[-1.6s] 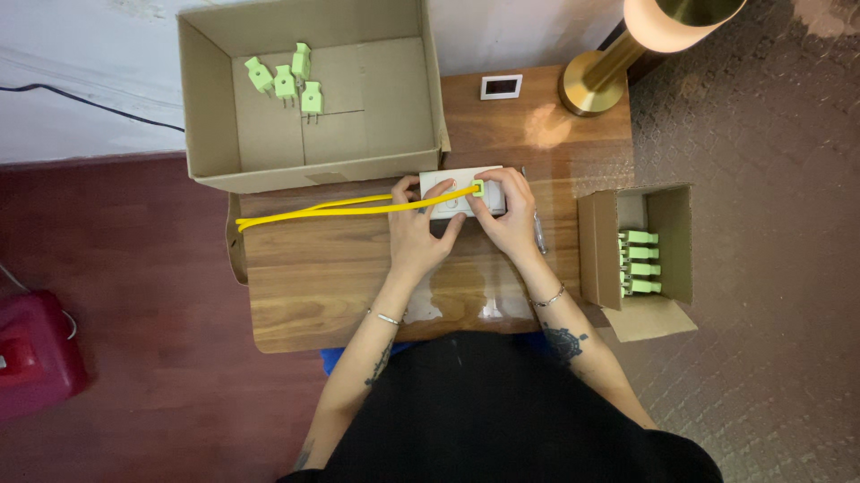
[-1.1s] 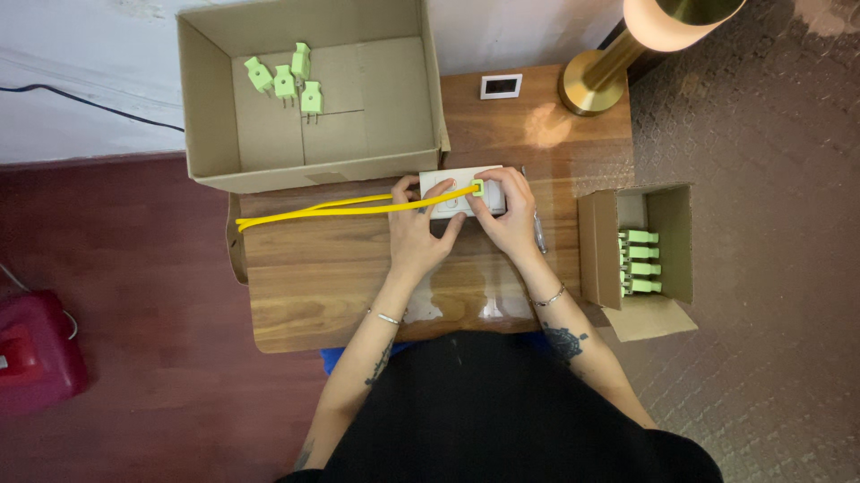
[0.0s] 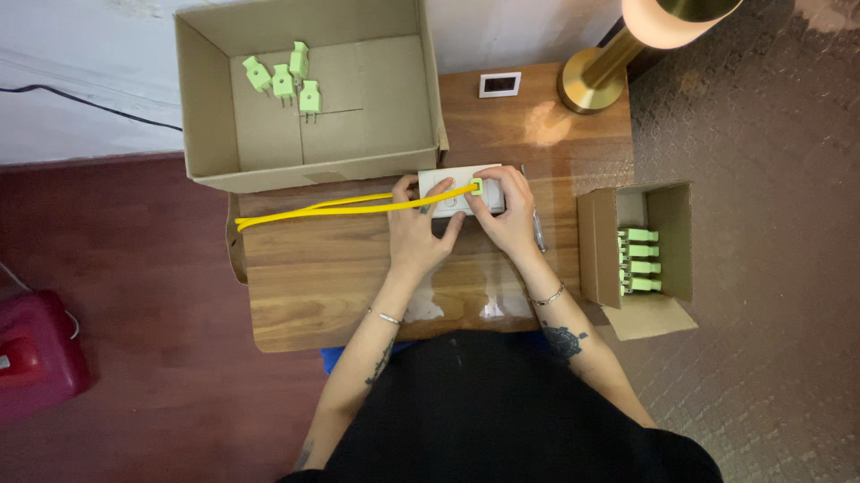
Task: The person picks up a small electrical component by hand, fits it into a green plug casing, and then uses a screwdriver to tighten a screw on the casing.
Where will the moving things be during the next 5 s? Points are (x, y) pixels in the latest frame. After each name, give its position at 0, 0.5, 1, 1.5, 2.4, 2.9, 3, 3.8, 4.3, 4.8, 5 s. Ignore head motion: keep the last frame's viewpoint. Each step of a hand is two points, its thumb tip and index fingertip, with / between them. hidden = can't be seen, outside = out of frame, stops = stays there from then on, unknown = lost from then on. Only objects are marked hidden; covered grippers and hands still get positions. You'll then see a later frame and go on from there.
green plug with yellow cable: (477, 186) (476, 186) (477, 186) (476, 186) (477, 186) (476, 188) (476, 188) (474, 207) (473, 249) stops
left hand: (465, 214)/(451, 179) (461, 215)/(455, 180) (456, 205)/(434, 167) (450, 193)/(428, 175) (460, 204)/(445, 173) (465, 216)/(445, 175) (465, 216)/(445, 176) (463, 221)/(444, 178) (469, 273)/(473, 269) (469, 252)/(471, 237) (471, 253)/(470, 237)
right hand: (466, 191)/(476, 178) (466, 192)/(476, 177) (467, 192)/(477, 178) (466, 191)/(477, 177) (468, 193)/(477, 178) (470, 203)/(471, 172) (469, 200)/(470, 175) (474, 214)/(470, 194) (477, 260)/(473, 239) (497, 246)/(500, 228) (528, 229)/(544, 220)

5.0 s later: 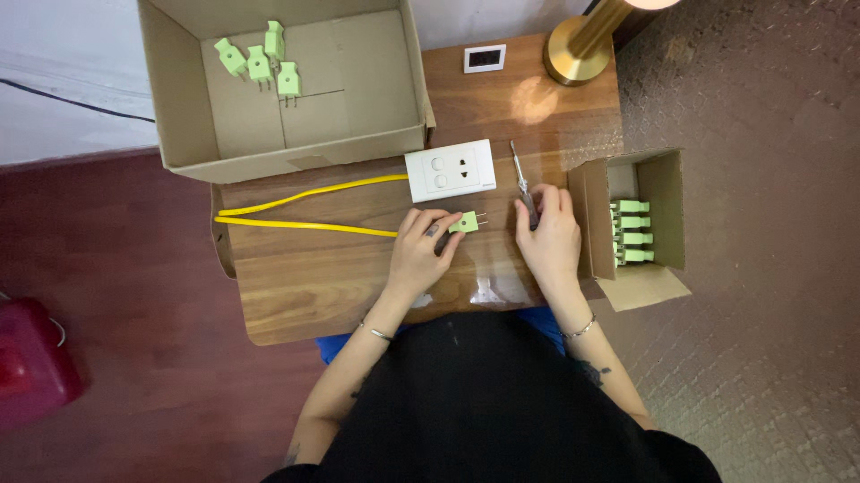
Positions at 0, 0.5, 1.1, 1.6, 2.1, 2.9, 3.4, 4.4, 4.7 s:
clear-handled screwdriver: (523, 185) (522, 189) (476, 210) (460, 204) (467, 225) (442, 251) (431, 258) (438, 237) (446, 247)
right hand: (519, 206)/(534, 196) (525, 200)/(537, 197) (473, 214)/(486, 205) (465, 213)/(479, 207) (479, 224)/(466, 223) (473, 219)/(454, 207) (460, 232)/(464, 220) (478, 220)/(457, 203) (456, 245)/(464, 222)

